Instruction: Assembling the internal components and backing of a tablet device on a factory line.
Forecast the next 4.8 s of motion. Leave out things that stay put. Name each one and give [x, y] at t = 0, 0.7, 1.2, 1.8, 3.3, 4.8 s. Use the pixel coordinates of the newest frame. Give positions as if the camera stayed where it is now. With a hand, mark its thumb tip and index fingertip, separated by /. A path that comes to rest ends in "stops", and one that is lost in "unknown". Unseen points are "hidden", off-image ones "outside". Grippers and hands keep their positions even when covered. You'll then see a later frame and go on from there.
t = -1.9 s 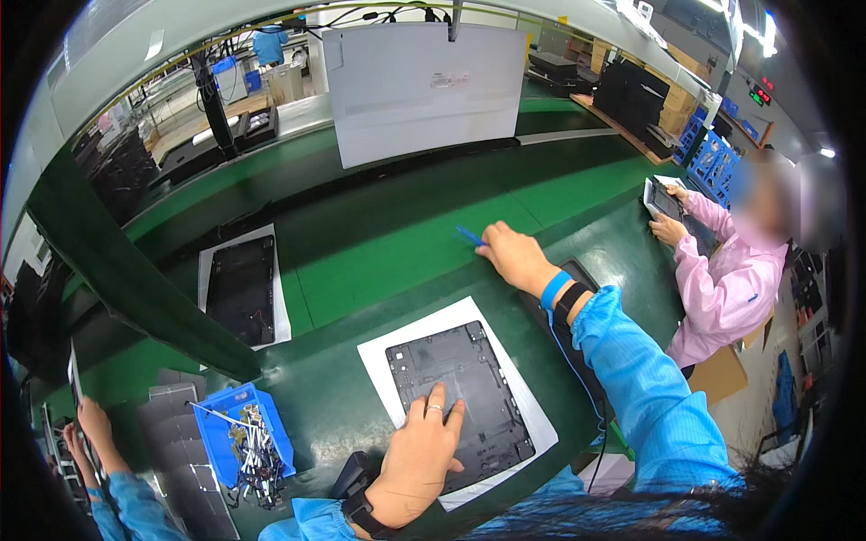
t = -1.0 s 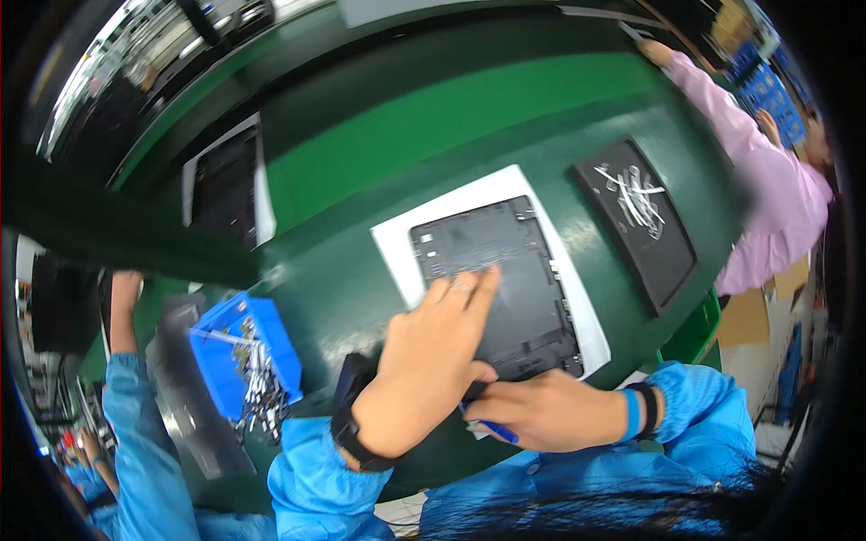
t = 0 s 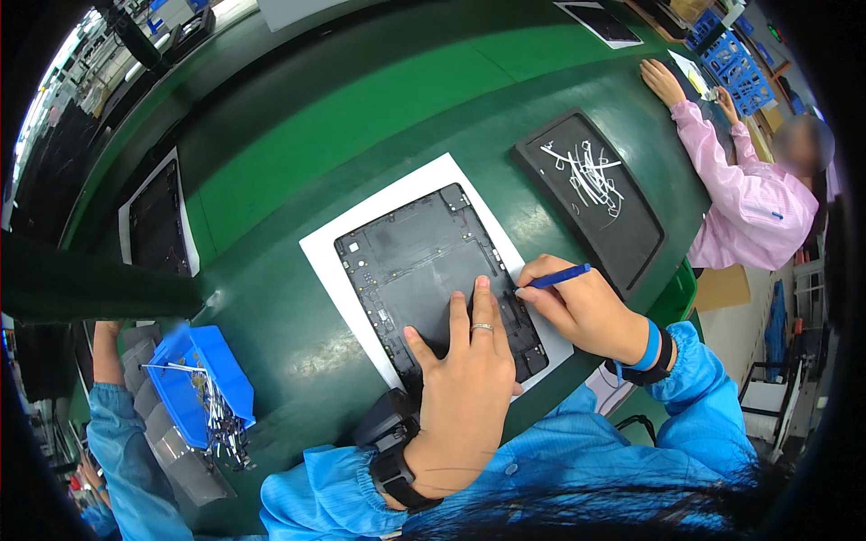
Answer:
blue pen-shaped tool: [553, 279] [523, 238] [515, 192] [480, 170] [518, 67] [518, 67]
thin flex cable with gold connector: hidden hidden hidden hidden [179, 359] [532, 315]
left hand: [508, 387]/[484, 304] [508, 385]/[487, 301] [509, 385]/[487, 300] [509, 384]/[486, 298] [149, 345]/[147, 353] [512, 311]/[520, 287]
right hand: [523, 299]/[523, 285] [505, 259]/[503, 245] [496, 226]/[493, 218] [467, 200]/[472, 196] [557, 366]/[549, 343] [551, 358]/[529, 356]

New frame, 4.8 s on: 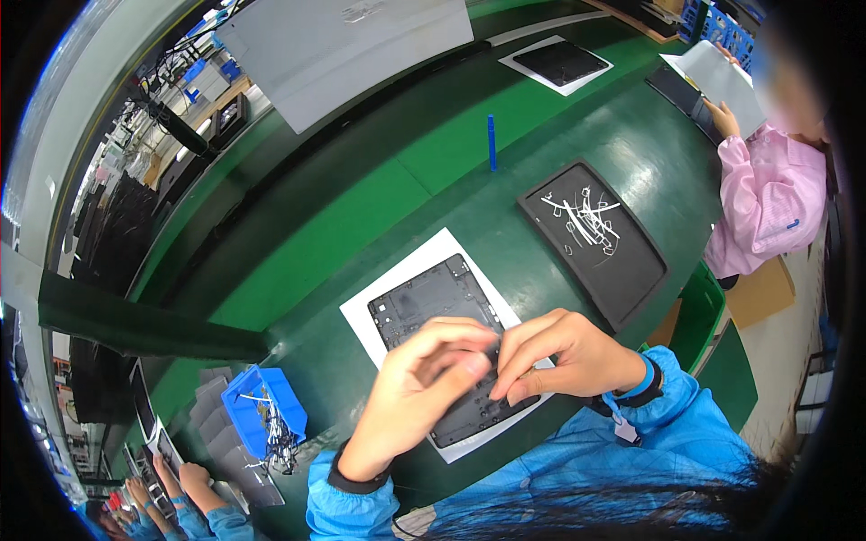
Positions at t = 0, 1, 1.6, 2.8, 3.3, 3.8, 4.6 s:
thin flex cable with gold connector: [492, 354] [507, 359] [506, 362] [456, 350] [474, 336] [488, 336] [397, 314]
white adhesive backing strip: hidden hidden hidden [455, 358] [478, 339] [498, 341] [573, 243]
left hand: [473, 352]/[487, 334] [489, 350]/[487, 336] [494, 347]/[491, 334] [450, 316]/[458, 301] [436, 316]/[442, 302] [475, 345]/[475, 327] [382, 319]/[391, 313]
right hand: [507, 386]/[492, 385] [512, 349]/[505, 343] [511, 345]/[508, 337] [593, 208]/[600, 207] [574, 257]/[595, 254] [496, 361]/[505, 350] [585, 249]/[582, 245]

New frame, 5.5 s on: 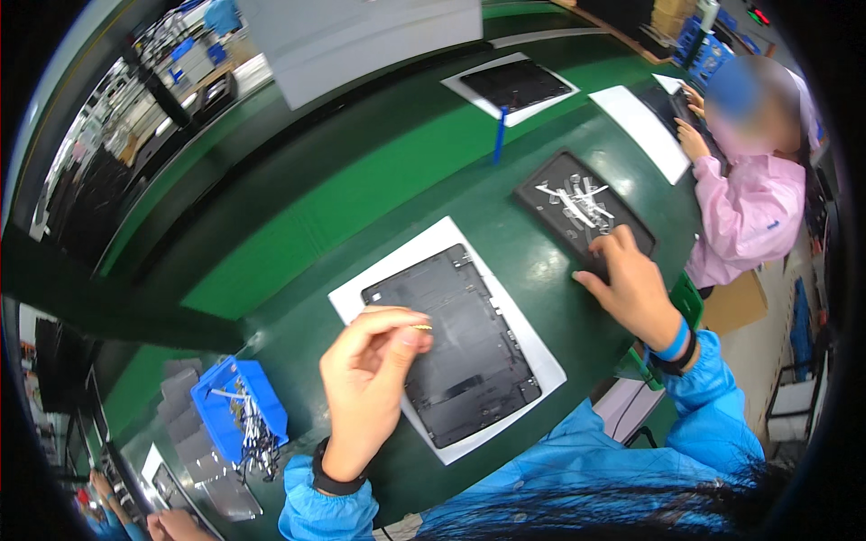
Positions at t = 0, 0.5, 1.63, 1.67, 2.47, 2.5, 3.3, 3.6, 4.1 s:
left hand: [414, 332]/[418, 317] [396, 334]/[375, 292] [426, 375]/[404, 346] [426, 374]/[403, 345] [456, 375]/[409, 334] [457, 376]/[409, 336] [460, 389]/[398, 344] [459, 388]/[396, 342] [450, 383]/[414, 338]
right hand: [584, 272]/[595, 252] [425, 320]/[435, 340] [435, 311]/[451, 309] [440, 310]/[455, 308] [455, 302]/[474, 297] [455, 303]/[475, 298] [457, 301]/[473, 292] stops

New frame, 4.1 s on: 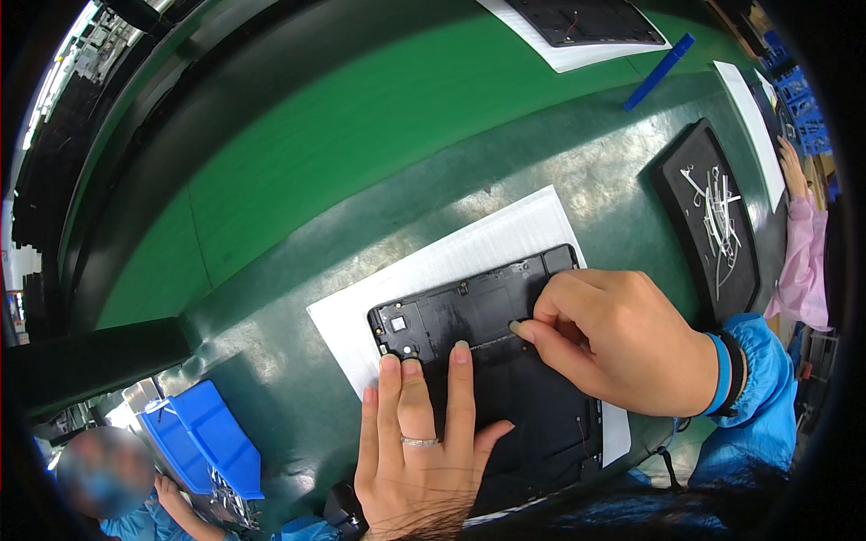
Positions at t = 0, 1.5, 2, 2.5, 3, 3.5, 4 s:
black tablet back shell on white sheet: [492, 379] [509, 403] [511, 398] [465, 355] [246, 132] [181, 165] [181, 165]
black tablet back shell on white sheet: [582, 18] [582, 18] [582, 18] [582, 18] [582, 18] [493, 22] [455, 97]
thin flex cable with gold connector: [476, 344] [477, 335] [477, 335] [447, 261] hidden hidden hidden
left hand: [481, 414]/[442, 346] [427, 421]/[395, 405] [412, 415]/[359, 398] [360, 344]/[311, 327] [201, 150]/[190, 162] [405, 79]/[387, 97] [388, 213]/[364, 189]
right hand: [533, 337]/[563, 326] [574, 378]/[603, 368] [566, 378]/[592, 363] [570, 369]/[589, 362] [562, 358]/[572, 360] [568, 360]/[578, 361] [643, 260]/[647, 198]

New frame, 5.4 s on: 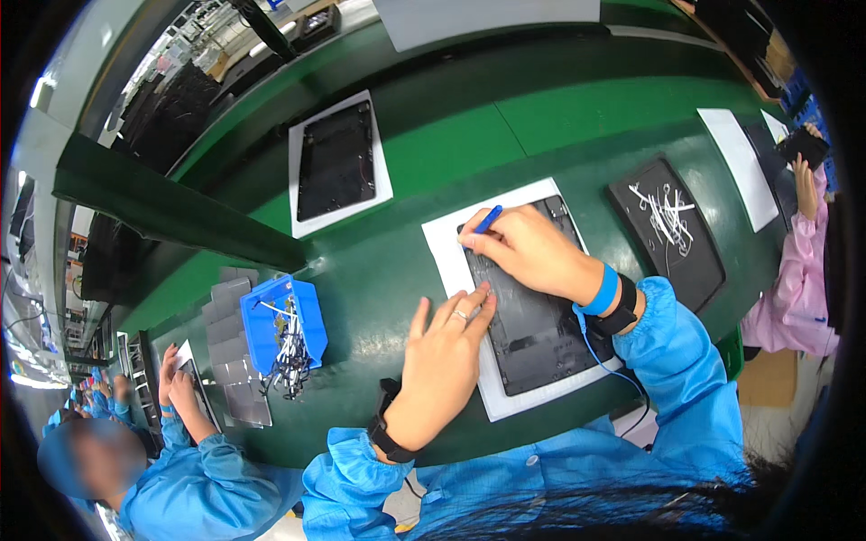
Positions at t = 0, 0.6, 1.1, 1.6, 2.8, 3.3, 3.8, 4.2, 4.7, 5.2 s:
blue pen-shaped tool: [484, 223] [621, 252] [570, 179] [601, 240] [625, 326] [611, 251] [606, 235] [620, 269] [611, 288] [633, 286]
left hand: [474, 333]/[486, 299] [497, 352]/[486, 304] [551, 328]/[543, 255] stops
right hand: [470, 239]/[471, 236] [586, 259]/[582, 263] [555, 194]/[561, 193] [581, 256]/[586, 252] [605, 350]/[611, 346] [590, 268]/[592, 257] [582, 253]/[588, 246] [596, 291]/[600, 282] [591, 306]/[598, 295] [601, 310]/[604, 301]

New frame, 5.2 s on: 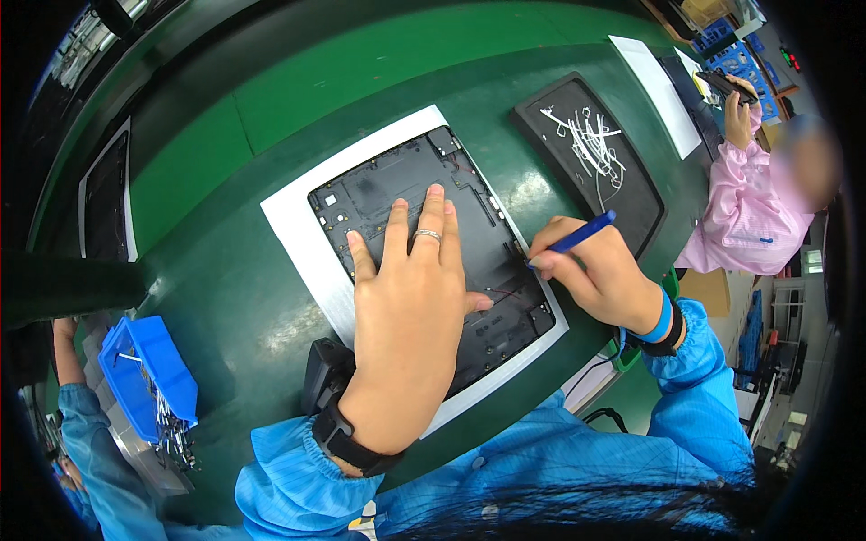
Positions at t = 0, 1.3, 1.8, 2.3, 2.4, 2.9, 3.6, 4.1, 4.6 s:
blue pen-shaped tool: [576, 237] [606, 188] [497, 47] [476, 43] stops
thin flex cable with gold connector: hidden hidden [112, 393] [149, 342] [151, 345] [197, 403] [449, 357] [519, 371] [478, 359]
right hand: [531, 270]/[532, 258] [557, 211]/[553, 205] [489, 73]/[505, 47] [509, 191]/[494, 120] [525, 207]/[508, 133] [477, 357]/[444, 317] [488, 328]/[487, 312] [496, 351]/[492, 352] [480, 330]/[466, 305]

